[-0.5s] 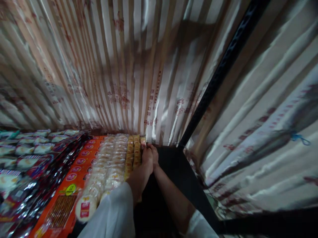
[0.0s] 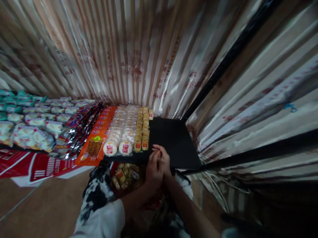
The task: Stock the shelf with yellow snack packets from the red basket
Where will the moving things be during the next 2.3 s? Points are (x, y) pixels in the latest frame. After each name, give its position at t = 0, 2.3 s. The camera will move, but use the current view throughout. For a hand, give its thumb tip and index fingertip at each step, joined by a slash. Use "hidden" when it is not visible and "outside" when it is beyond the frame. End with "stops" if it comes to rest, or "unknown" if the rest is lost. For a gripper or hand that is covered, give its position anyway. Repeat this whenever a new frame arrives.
left hand: (160, 159)/(160, 151) (138, 178)/(137, 173)
right hand: (157, 154)/(152, 147) (149, 171)/(146, 176)

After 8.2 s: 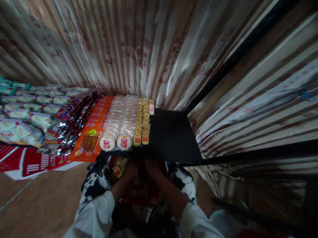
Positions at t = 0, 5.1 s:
left hand: (138, 165)/(141, 162) (151, 171)/(156, 165)
right hand: (146, 164)/(142, 157) (158, 158)/(156, 152)

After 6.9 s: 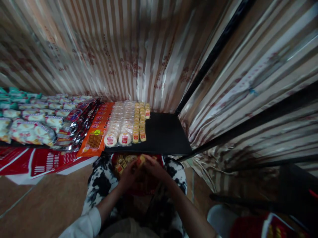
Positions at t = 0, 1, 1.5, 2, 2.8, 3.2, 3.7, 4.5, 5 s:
yellow snack packet: (141, 161) (155, 140) (153, 118) (150, 114) (148, 117) stops
left hand: (138, 170)/(138, 161) (153, 140)/(158, 134) (156, 124)/(154, 122) (153, 119)/(152, 117) (160, 123)/(160, 118) (147, 148)/(144, 142) (144, 143)/(145, 138) (137, 147)/(141, 145) (130, 170)/(133, 164)
right hand: (143, 164)/(140, 156) (156, 141)/(155, 138) (154, 122)/(153, 121) (152, 120)/(151, 117) (154, 122)/(154, 119) (149, 137)/(149, 134) (146, 139)/(145, 135) (150, 152)/(147, 151) (142, 167)/(139, 162)

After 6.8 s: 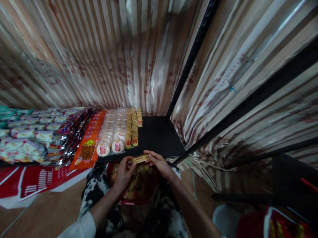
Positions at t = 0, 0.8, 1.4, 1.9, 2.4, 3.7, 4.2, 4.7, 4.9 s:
yellow snack packet: (141, 159) (148, 138) (142, 124) stops
left hand: (134, 162)/(133, 159) (145, 133)/(144, 130) unknown
right hand: (148, 155)/(144, 152) (150, 140)/(149, 138) (144, 127)/(144, 127) (144, 128)/(143, 124) (146, 132)/(147, 129) (131, 165)/(128, 164) (133, 168)/(129, 161) (132, 167)/(132, 166) (134, 164)/(135, 162)

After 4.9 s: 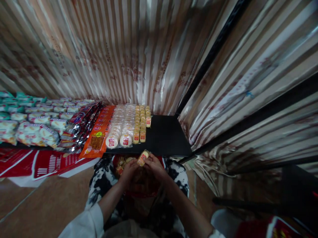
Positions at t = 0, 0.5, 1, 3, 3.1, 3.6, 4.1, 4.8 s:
yellow snack packet: (143, 158) (147, 149) (155, 129) (149, 126) stops
yellow snack packet: hidden hidden hidden hidden hidden hidden (146, 163) (152, 158)
left hand: (140, 163)/(140, 162) (142, 150)/(145, 146) (157, 139)/(158, 131) unknown
right hand: (143, 158)/(143, 156) (152, 151)/(150, 141) (156, 133)/(155, 131) (142, 175)/(138, 169) (142, 176)/(138, 170) (145, 171)/(142, 170) (152, 158)/(151, 159) (157, 154)/(157, 154)

